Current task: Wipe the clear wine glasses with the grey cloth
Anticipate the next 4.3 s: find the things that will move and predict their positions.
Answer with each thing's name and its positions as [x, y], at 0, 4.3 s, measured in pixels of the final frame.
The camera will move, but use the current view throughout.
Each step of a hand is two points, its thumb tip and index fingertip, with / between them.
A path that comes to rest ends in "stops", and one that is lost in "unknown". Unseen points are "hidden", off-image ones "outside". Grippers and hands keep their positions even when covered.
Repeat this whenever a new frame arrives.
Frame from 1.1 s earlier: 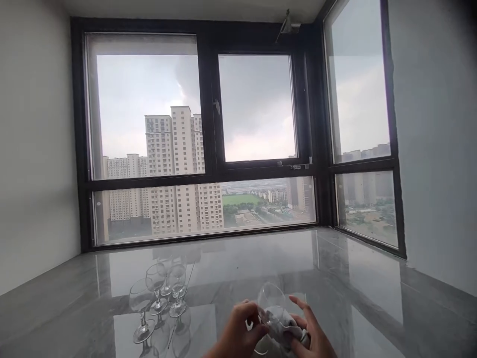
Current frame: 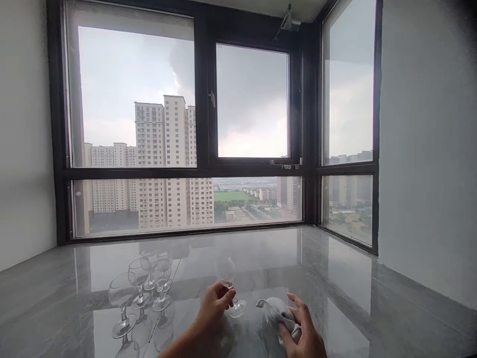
clear wine glass: [228, 281] [243, 269]
clear wine glass: [162, 280] [249, 308]
left hand: [238, 288]/[233, 294] [235, 319]/[232, 317]
right hand: [282, 314]/[286, 294] [290, 309]/[293, 293]

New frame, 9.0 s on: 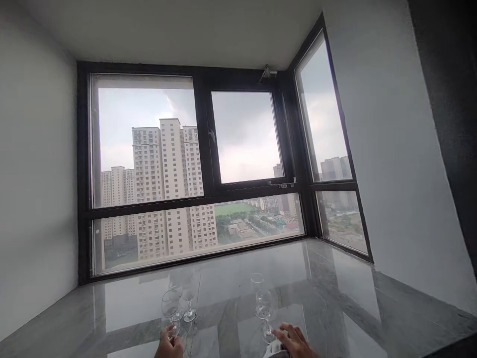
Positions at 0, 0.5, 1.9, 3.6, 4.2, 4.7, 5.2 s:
grey cloth: hidden [260, 354] [257, 332] [254, 326] [231, 312] [213, 302] [221, 295]
clear wine glass: hidden hidden [173, 313] [185, 318] [186, 316] [189, 320] hidden

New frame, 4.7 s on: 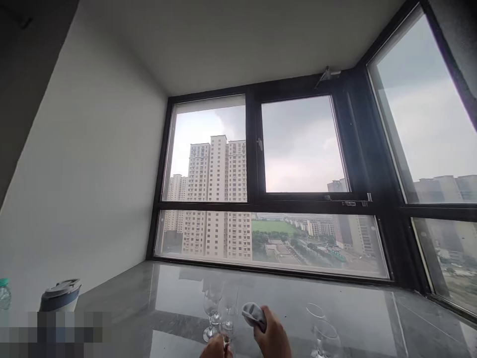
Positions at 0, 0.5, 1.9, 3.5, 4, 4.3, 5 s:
grey cloth: [254, 316] [263, 312] [269, 314] hidden [253, 328] [254, 327] [259, 329]
clear wine glass: [227, 325] hidden [253, 318] [306, 311] stops
right hand: [262, 328]/[258, 319] [268, 321]/[268, 303] [268, 324]/[270, 303] unknown

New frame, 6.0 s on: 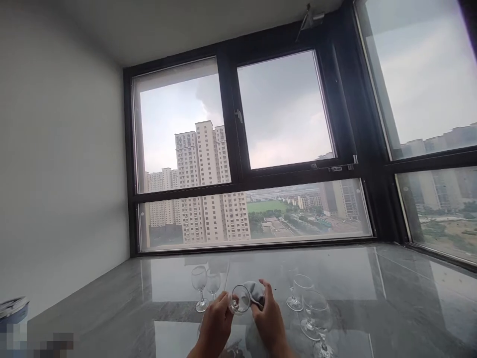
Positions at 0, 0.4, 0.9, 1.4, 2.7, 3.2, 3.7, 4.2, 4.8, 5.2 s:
grey cloth: [256, 293] [259, 285] [254, 282] [252, 285] [261, 280] [257, 298] [259, 299] [259, 300] [254, 314] [256, 314]
clear wine glass: [239, 299] [239, 285] [235, 284] [243, 296] [242, 291] [240, 300] [242, 305] [242, 301] [233, 290] [234, 295]
left hand: [230, 304]/[239, 306] [231, 295]/[236, 301] [230, 293]/[235, 290] [249, 301]/[249, 320] [233, 306]/[235, 318] [226, 307]/[234, 304] [230, 313]/[238, 316] [230, 312]/[236, 318] [230, 304]/[231, 308] [234, 309]/[235, 309]
right hand: [257, 305]/[257, 281] [259, 296]/[262, 273] [257, 293]/[257, 269] [253, 299]/[253, 273] [262, 291]/[264, 268] [263, 313]/[254, 277] [259, 295]/[261, 273] [260, 301]/[258, 275] [263, 311]/[256, 283] [270, 322]/[259, 289]

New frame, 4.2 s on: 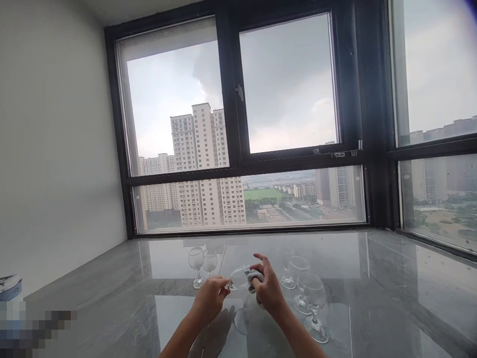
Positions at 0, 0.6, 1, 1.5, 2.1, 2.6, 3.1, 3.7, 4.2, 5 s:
grey cloth: [254, 278] [249, 291] [251, 290] [246, 264] [245, 266] [241, 270] [241, 271] [244, 270] [248, 270] [249, 266]
clear wine glass: [238, 279] [229, 270] [230, 274] hidden hidden hidden hidden hidden hidden hidden
clear wine glass: [210, 264] [210, 264] [210, 264] [210, 264] [210, 264] [210, 264] [216, 264] [227, 267] [237, 273] [234, 275]
left hand: [226, 289]/[231, 294] [226, 282]/[227, 286] [230, 286]/[231, 286] [247, 282]/[248, 288] [224, 272]/[223, 284] [213, 262]/[206, 264] [221, 280]/[219, 281] [235, 281]/[235, 286] [246, 286]/[239, 303] [230, 287]/[236, 282]
right hand: [255, 279]/[254, 256] [257, 288]/[252, 263] [264, 297]/[254, 268] [251, 277]/[254, 252] [251, 279]/[253, 252] [249, 284]/[249, 254] [249, 285]/[249, 255] [249, 283]/[250, 254] [251, 279]/[253, 254] [252, 275]/[255, 252]

